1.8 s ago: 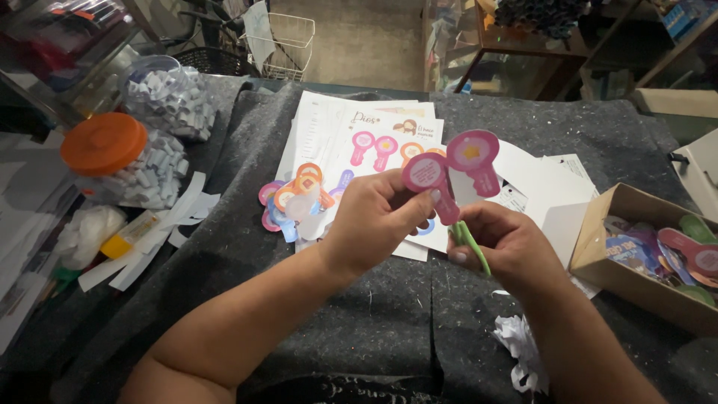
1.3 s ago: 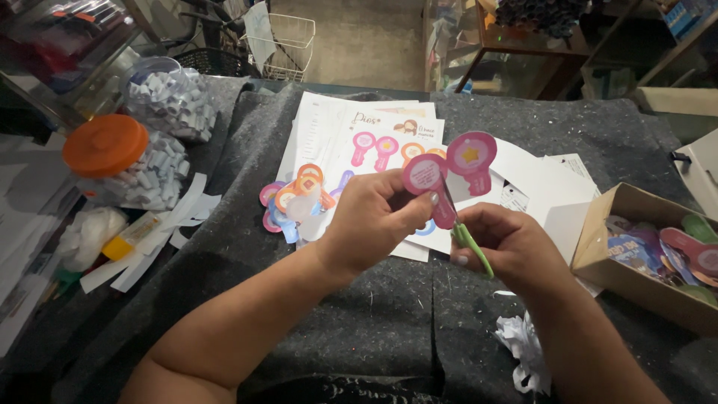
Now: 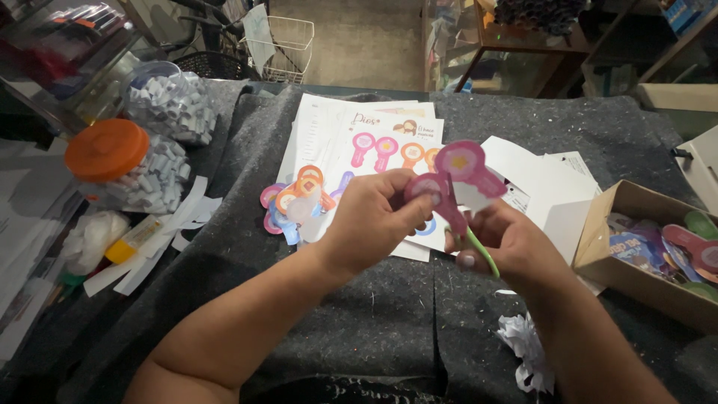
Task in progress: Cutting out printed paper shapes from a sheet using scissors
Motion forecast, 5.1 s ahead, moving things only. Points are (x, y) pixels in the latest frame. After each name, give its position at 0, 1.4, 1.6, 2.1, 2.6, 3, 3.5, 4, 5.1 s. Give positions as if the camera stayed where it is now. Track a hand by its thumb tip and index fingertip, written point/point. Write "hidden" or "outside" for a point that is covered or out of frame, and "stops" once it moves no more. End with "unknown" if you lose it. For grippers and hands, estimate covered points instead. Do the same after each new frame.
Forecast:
pink double-key paper cutout: (451, 183) (453, 189) (453, 185) (449, 180) (446, 184) (444, 190) (432, 208) (443, 198) (453, 212)
left hand: (431, 200)/(426, 210) (436, 206)/(433, 211) (433, 203)/(431, 210) (435, 197)/(429, 211) (436, 201)/(424, 216) (428, 206)/(420, 220) (438, 193)/(433, 188) (428, 183)/(427, 175) (433, 188)/(436, 186)
right hand: (455, 269)/(455, 230) (453, 272)/(469, 258) (445, 263)/(486, 261) (454, 259)/(456, 231) (454, 262)/(456, 233) (459, 265)/(456, 233) (458, 270)/(457, 246) (459, 267)/(449, 236) (471, 274)/(454, 253)

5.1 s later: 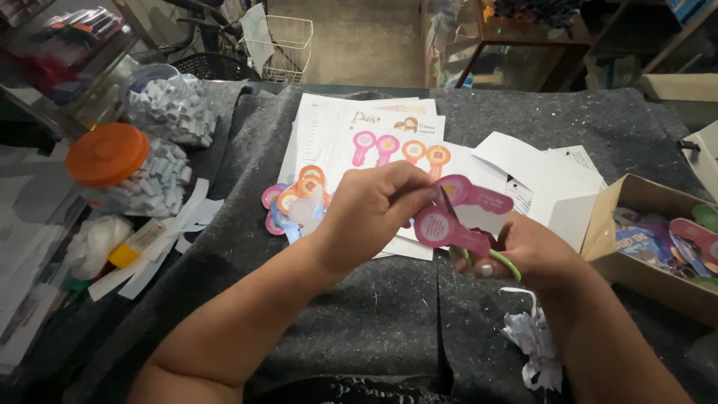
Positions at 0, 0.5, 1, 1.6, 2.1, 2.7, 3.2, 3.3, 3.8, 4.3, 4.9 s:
green-handled scissors: (463, 241) (461, 241) (460, 239) (465, 226) (463, 221) (464, 222) (465, 224) (465, 224) (465, 238) (468, 247) (461, 228)
pink double-key paper cutout: (454, 211) (451, 209) (449, 206) (455, 184) (455, 181) (454, 183) (454, 186) (454, 186) (446, 199) (453, 209) (455, 205)
left hand: (434, 187)/(437, 185) (426, 183)/(434, 180) (423, 186)/(424, 182) (437, 196)/(430, 199) (434, 204)/(430, 206) (430, 203)/(428, 202) (429, 201)/(425, 202) (427, 202)/(422, 203) (428, 185)/(427, 191) (431, 198)/(430, 198) (438, 201)/(434, 208)
right hand: (474, 273)/(456, 252) (453, 273)/(480, 266) (459, 272)/(474, 263) (460, 256)/(453, 223) (454, 249)/(452, 221) (457, 248)/(456, 222) (460, 250)/(460, 224) (459, 249)/(459, 222) (459, 262)/(454, 233) (463, 266)/(458, 239) (451, 264)/(449, 229)

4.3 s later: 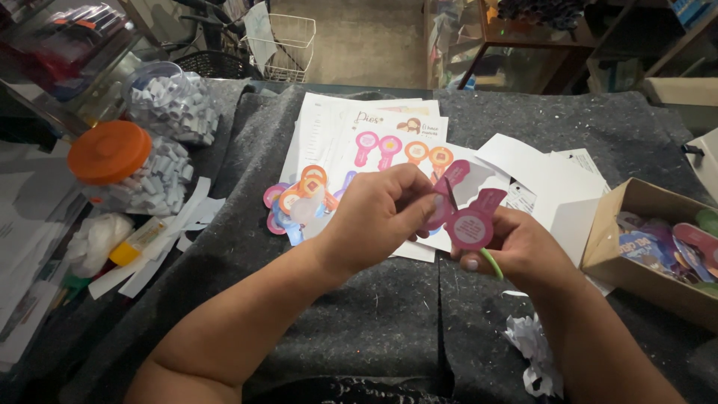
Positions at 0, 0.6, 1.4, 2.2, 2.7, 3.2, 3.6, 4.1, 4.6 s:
green-handled scissors: (471, 249) (464, 230) (464, 229) (467, 243) stops
left hand: (435, 199)/(434, 200) (442, 202)/(438, 210) (437, 196)/(435, 207) (430, 193)/(430, 199) (425, 198)/(430, 204) (429, 201)/(433, 207) (436, 199)/(433, 209) (438, 200)/(439, 210) (442, 205)/(439, 215)
right hand: (466, 268)/(461, 241) (454, 266)/(453, 231) (456, 259)/(455, 232) (461, 268)/(461, 242) (457, 270)/(453, 241) (453, 269)/(451, 234) (450, 263)/(448, 230) (440, 257)/(439, 223) (444, 254)/(449, 238)

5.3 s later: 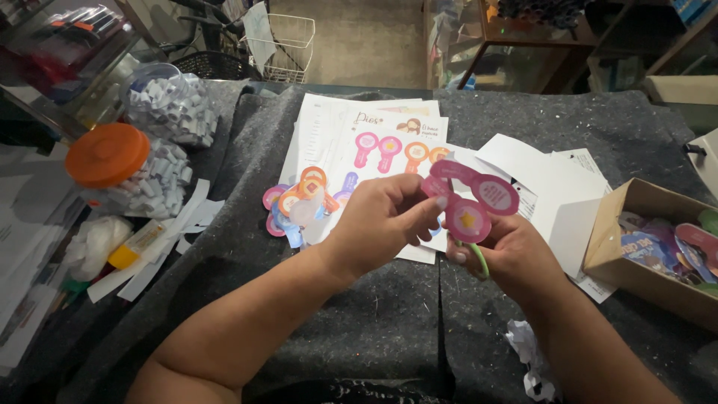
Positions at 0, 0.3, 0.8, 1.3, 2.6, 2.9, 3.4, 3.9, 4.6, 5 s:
green-handled scissors: (471, 245) (475, 255) (475, 252) (460, 237) (458, 220) (457, 214) (466, 233) (462, 226) stops
pink double-key paper cutout: (473, 200) (475, 211) (471, 224) (461, 237) (485, 223) (486, 220) (472, 227) (453, 237) (445, 240) (441, 243)
left hand: (445, 202)/(440, 213) (437, 203)/(433, 215) (428, 210)/(430, 219) (422, 216)/(422, 222) (442, 217)/(436, 227) (442, 215)/(434, 228) (431, 209)/(431, 218) (428, 206)/(428, 214) stops
right hand: (443, 253)/(452, 238) (440, 257)/(445, 224) (444, 263)/(448, 230) (454, 282)/(453, 245) (454, 257)/(454, 225) (455, 260)/(459, 225) (455, 262)/(456, 227) (455, 262)/(455, 232) (461, 262)/(459, 234) (457, 266)/(456, 241)

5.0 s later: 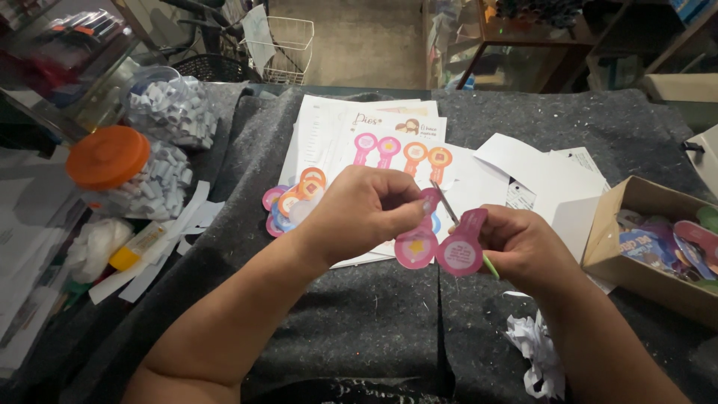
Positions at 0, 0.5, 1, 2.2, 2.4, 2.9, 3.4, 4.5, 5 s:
green-handled scissors: (459, 224) (463, 240) (480, 222) (477, 209) (478, 208) (496, 195) (522, 183) (531, 174) (520, 182)
pink double-key paper cutout: (439, 241) (428, 246) (430, 244) (332, 195) (329, 220) stops
left hand: (420, 206)/(419, 215) (414, 214)/(415, 221) (415, 215)/(404, 227) (333, 172)/(308, 190) (327, 167)/(306, 169) (397, 294)/(401, 282) (420, 278)/(423, 280) (417, 200)/(420, 201) (461, 235)/(442, 215)
right hand: (454, 264)/(453, 239) (451, 271)/(450, 244) (470, 256)/(470, 230) (462, 235)/(467, 211) (462, 233)/(467, 210) (476, 219)/(485, 201) (499, 201)/(512, 183) (510, 192)/(526, 174) (498, 198)/(514, 181)

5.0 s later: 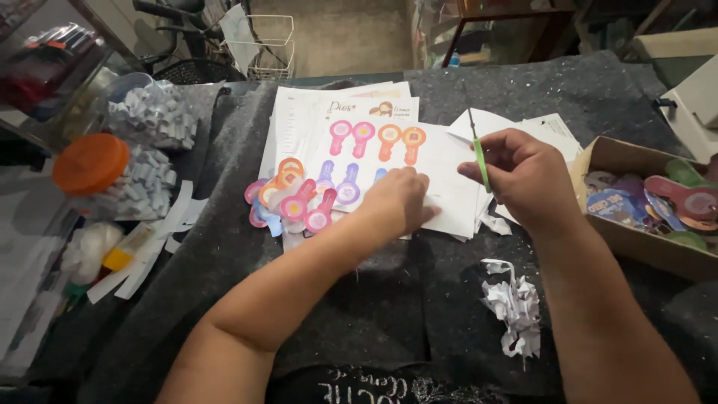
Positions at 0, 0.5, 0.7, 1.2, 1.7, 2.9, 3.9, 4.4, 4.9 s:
green-handled scissors: (479, 150) (478, 151) (478, 151) (481, 148) (479, 151) (467, 161) (476, 156) (481, 153) (481, 151)
pink double-key paper cutout: (309, 208) (309, 208) (309, 208) (309, 208) (309, 208) (309, 208) (286, 233) (262, 243) (262, 243)
pile of colorful paper cutouts: (276, 195) (276, 195) (276, 195) (276, 195) (276, 195) (276, 195) (267, 190) (257, 195) (257, 195)
left hand: (436, 211)/(418, 193) (425, 234)/(425, 219) (426, 226)/(427, 228) (476, 269)/(477, 264) (450, 207)/(462, 206) (411, 217)/(412, 172) (282, 205)/(285, 204) (328, 185)/(305, 179) (368, 220)/(358, 185)
right hand: (459, 168)/(474, 150) (459, 169)/(474, 151) (462, 168)/(473, 150) (461, 166)/(474, 149) (464, 172)/(479, 156) (444, 170)/(463, 166) (458, 160)/(473, 161) (464, 156)/(478, 160) (463, 154)/(476, 158)

